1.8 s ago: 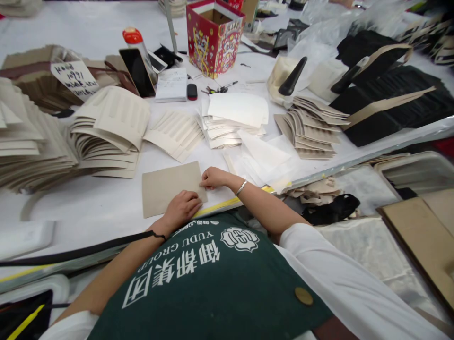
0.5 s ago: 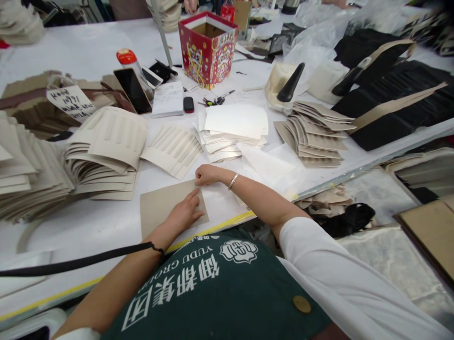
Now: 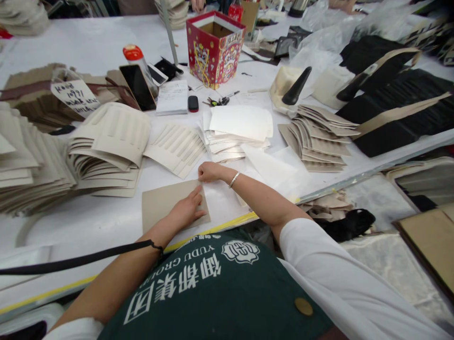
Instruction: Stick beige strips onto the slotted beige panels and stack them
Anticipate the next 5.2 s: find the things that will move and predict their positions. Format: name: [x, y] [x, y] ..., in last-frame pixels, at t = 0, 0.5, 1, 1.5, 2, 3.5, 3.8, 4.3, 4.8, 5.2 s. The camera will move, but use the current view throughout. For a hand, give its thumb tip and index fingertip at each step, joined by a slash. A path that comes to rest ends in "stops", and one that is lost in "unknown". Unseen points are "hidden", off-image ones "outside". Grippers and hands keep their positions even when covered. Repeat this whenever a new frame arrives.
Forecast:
flat cream scraper tool: hidden [237, 184] [237, 184] [237, 184] [237, 184] [237, 184] [237, 184] [237, 184] [231, 185] [211, 191]
left hand: [204, 212]/[201, 206] [172, 242]/[183, 233] [150, 244]/[157, 237] [178, 226]/[172, 220] [173, 215]/[169, 208] [162, 209]/[158, 192] [166, 209]/[157, 192] [165, 209]/[154, 194] [178, 205]/[174, 189] [182, 203]/[173, 187]
right hand: [204, 178]/[203, 178] [198, 233]/[191, 230] [209, 224]/[201, 220] [190, 221]/[194, 213] [186, 210]/[186, 203] [197, 186]/[193, 180] [195, 198]/[194, 184] [196, 215]/[196, 197] [230, 186]/[232, 179] [208, 191]/[211, 182]

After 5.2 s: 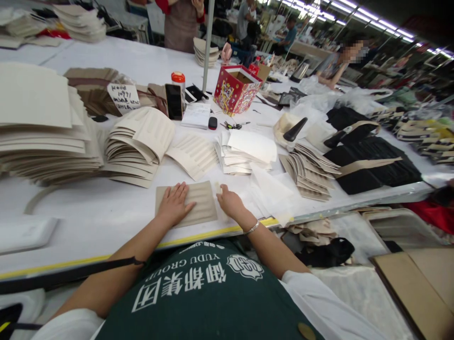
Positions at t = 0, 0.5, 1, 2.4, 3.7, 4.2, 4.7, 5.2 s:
beige sheet with ribbed panel: [187, 205] [186, 206] [188, 205] [184, 212] [186, 211] [182, 214] [183, 212] [186, 213]
flat cream scraper tool: [219, 197] [215, 211] [170, 208] [226, 194] [227, 198] [212, 207] [219, 211] [198, 194]
left hand: [194, 201]/[188, 186] [177, 196]/[178, 185] [161, 209]/[165, 196] [187, 216]/[181, 196] [191, 218]/[184, 193] [190, 219]/[184, 194] [190, 218]/[183, 193] [187, 227]/[182, 195]
right hand: [219, 195]/[222, 188] [221, 222]/[220, 208] [175, 212]/[174, 193] [217, 195]/[216, 195] [214, 203]/[213, 207] [203, 208]/[205, 210] [209, 213]/[208, 215] [188, 201]/[188, 203]

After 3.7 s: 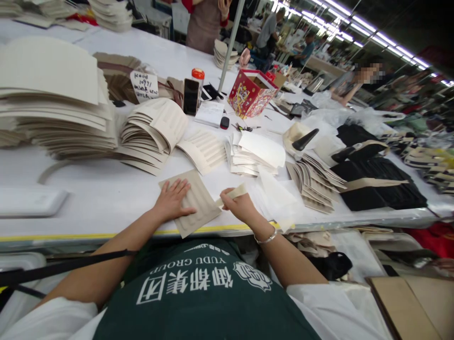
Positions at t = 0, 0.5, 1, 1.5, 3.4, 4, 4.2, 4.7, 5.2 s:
flat cream scraper tool: [232, 195] [215, 202] [222, 206] [203, 187] [198, 192] [186, 183] [195, 203] [194, 208] [187, 204]
left hand: [194, 209]/[189, 185] [193, 210]/[189, 186] [194, 209]/[189, 184] [189, 217]/[188, 186] [184, 219]/[183, 186] [179, 217]/[180, 184] [178, 218]/[178, 184] [174, 215]/[176, 182] [172, 212]/[175, 182]
right hand: [220, 197]/[218, 201] [207, 200]/[208, 203] [213, 206]/[211, 208] [195, 191]/[193, 194] [189, 197]/[188, 199] [181, 187]/[181, 188] [188, 205]/[190, 209] [184, 209]/[185, 211] [180, 208]/[182, 210]

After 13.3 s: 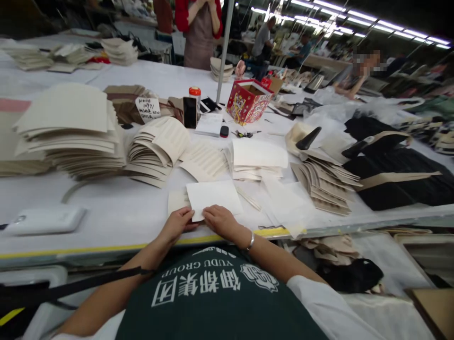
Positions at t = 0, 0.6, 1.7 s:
left hand: [196, 211]/[197, 212] [196, 221]/[197, 221] [199, 222]/[200, 221]

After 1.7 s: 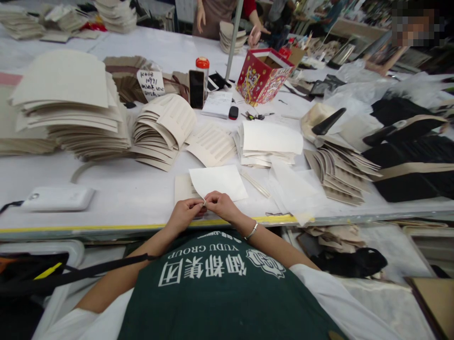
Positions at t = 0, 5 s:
translucent white backing papers: [295, 192] [344, 245]
right hand: [207, 205]/[207, 208] [359, 246]/[349, 241]

